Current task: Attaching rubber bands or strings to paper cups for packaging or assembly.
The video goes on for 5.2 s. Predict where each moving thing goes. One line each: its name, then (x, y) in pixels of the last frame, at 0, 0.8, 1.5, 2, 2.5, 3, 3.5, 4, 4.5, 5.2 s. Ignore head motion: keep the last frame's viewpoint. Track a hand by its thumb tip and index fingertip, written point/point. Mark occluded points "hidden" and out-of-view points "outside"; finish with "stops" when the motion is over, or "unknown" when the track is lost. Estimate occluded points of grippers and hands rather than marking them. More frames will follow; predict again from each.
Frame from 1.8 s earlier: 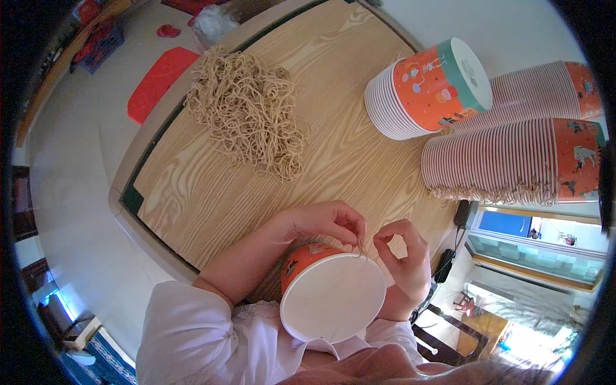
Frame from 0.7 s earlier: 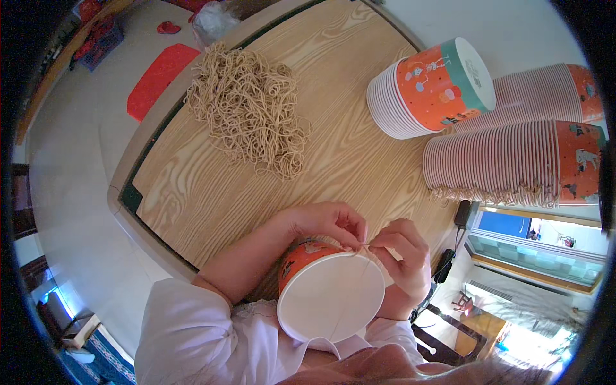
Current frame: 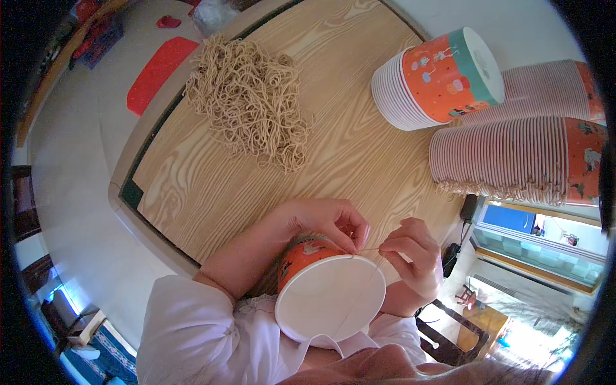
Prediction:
orange paper bucket with green base: (327, 293) (297, 307) (361, 281) hidden (592, 163) stops
orange paper bucket with green base: (450, 76) (450, 76) (450, 76) (450, 76) (450, 76) (450, 76) (453, 74) (533, 53) (343, 224) (364, 229)
piece of tan twine: (364, 253) (380, 257) (410, 265) hidden hidden hidden hidden hidden hidden hidden
left hand: (350, 256)/(351, 252) (264, 267)/(261, 257) (270, 317)/(260, 269) unknown
right hand: (381, 255)/(387, 249) (386, 267)/(375, 269) (452, 273)/(454, 202) unknown

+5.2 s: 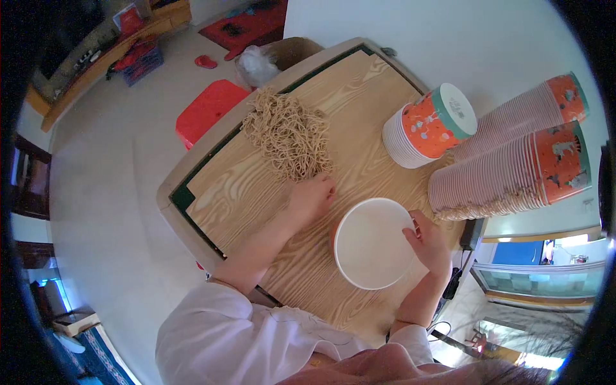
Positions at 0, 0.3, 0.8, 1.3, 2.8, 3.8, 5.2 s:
orange paper bucket with green base: (374, 244) (371, 243) (368, 237) (372, 249) (372, 249) (363, 236) (379, 233)
piece of tan twine: hidden (322, 188) (353, 201) (391, 217) (407, 226) (404, 212) (413, 218)
left hand: (330, 197)/(329, 194) (341, 156)/(337, 153) (278, 56)/(268, 40) (392, 224)/(396, 214) (398, 228)/(399, 222) (391, 211)/(394, 206) (397, 227)/(403, 223)
right hand: (405, 232)/(406, 220) (404, 234)/(406, 218) (401, 238)/(407, 212) (402, 231)/(418, 215) (407, 232)/(417, 228) (404, 221)/(408, 215) (412, 226)/(412, 210)

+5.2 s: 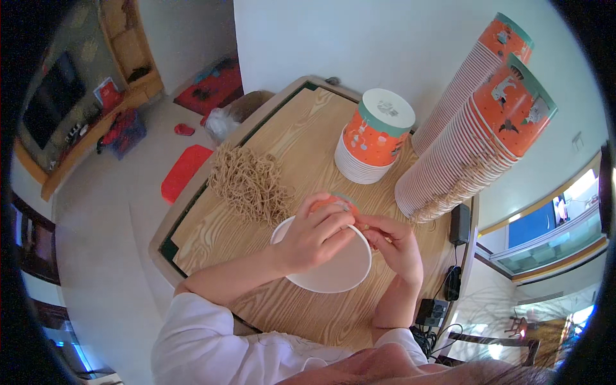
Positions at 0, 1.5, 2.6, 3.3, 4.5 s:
orange paper bucket with green base: (323, 247) (326, 274) (337, 286) (337, 287) (324, 296)
piece of tan twine: (359, 226) (344, 231) (349, 234) (351, 241) (346, 254)
right hand: (363, 235)/(359, 219) (353, 220)/(354, 219) (359, 216)/(351, 214) (356, 234)/(356, 232) (347, 259)/(340, 256)

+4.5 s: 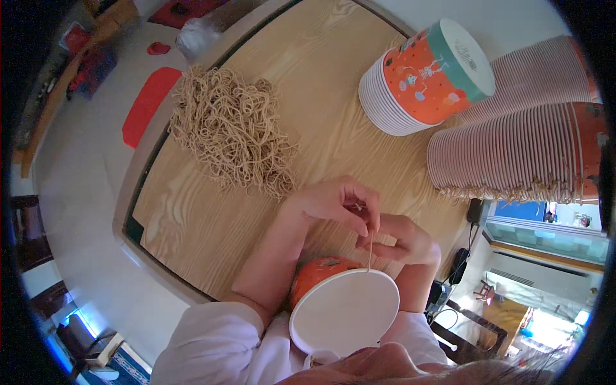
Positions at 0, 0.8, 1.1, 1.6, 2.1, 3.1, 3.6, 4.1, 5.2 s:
orange paper bucket with green base: (341, 306) (339, 304) (342, 305) (350, 293) (356, 288) (360, 283) (360, 284) (359, 284) (364, 281)
piece of tan twine: (371, 248) (363, 258) (366, 261) (376, 236) (386, 237) (390, 227) stops
left hand: (366, 235)/(371, 230) (356, 250)/(364, 241) (356, 261)/(363, 259) (369, 219)/(370, 222) (373, 242)/(382, 241) (386, 226)/(395, 222) (384, 225)/(388, 221) (382, 225)/(382, 219) (382, 225)/(387, 217)
right hand: (370, 252)/(360, 246) (373, 257)/(368, 247) (382, 245)/(380, 240) (380, 239)/(375, 233) (386, 232)/(384, 223) (401, 229)/(405, 223) (395, 226)/(402, 211) (398, 226)/(400, 216) (401, 229)/(392, 227)

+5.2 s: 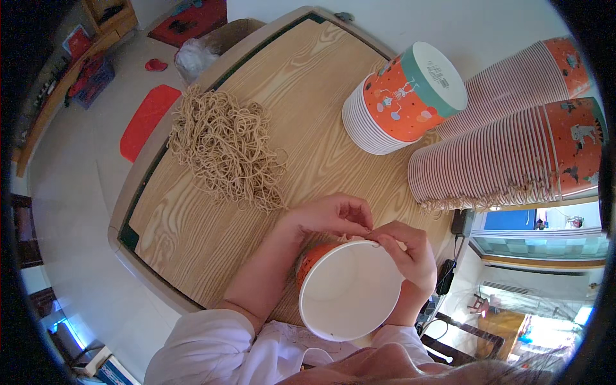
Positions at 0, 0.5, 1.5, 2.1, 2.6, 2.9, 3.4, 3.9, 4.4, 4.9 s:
orange paper bucket with green base: (348, 289) (348, 289) (350, 288) (349, 288) (349, 288) (343, 298) (360, 274) (370, 239) (327, 266) (327, 266)
piece of tan twine: (368, 237) (377, 233) (374, 229) (373, 230) (368, 229) (367, 234) (355, 201) (323, 251) (336, 315) (339, 306)
left hand: (364, 235)/(369, 229) (362, 225)/(366, 218) (363, 224)/(365, 219) (364, 220)/(366, 216) (362, 221)/(364, 215) (360, 216)/(360, 212) (354, 195)/(360, 189) (317, 231)/(357, 197) (317, 268)/(364, 235) (354, 249)/(347, 236)
right hand: (382, 238)/(373, 237) (380, 227)/(378, 218) (375, 226)/(376, 218) (371, 227)/(367, 219) (371, 241)/(367, 234) (374, 258)/(369, 251) (392, 237)/(387, 222) (424, 232)/(425, 223) (394, 246)/(392, 236) (382, 267)/(402, 248)

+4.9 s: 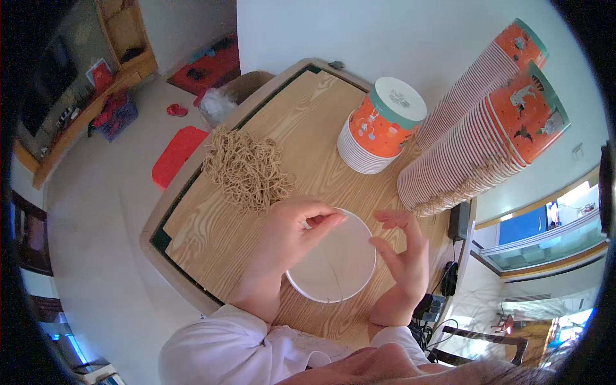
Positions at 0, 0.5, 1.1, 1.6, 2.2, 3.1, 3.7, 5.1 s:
orange paper bucket with green base: (330, 256) (330, 256) (330, 256) (330, 256) (332, 256) (315, 257) (310, 254) (307, 248)
piece of tan twine: (334, 270) (342, 265) (346, 260) (341, 261) (333, 267) (311, 268) (310, 263) (317, 254)
left hand: (340, 221)/(336, 214) (349, 220)/(343, 219) (347, 235)/(348, 222) (343, 231)/(344, 224) (339, 230)/(337, 225) (319, 225)/(315, 220) (322, 219)/(317, 217) (322, 214)/(319, 210)
right hand: (367, 240)/(380, 223) (346, 237)/(357, 224) (358, 234)/(362, 227) (361, 233)/(367, 224) (357, 225)/(363, 219) (350, 227)/(350, 217) (346, 213)/(340, 211) (337, 200)/(334, 200)

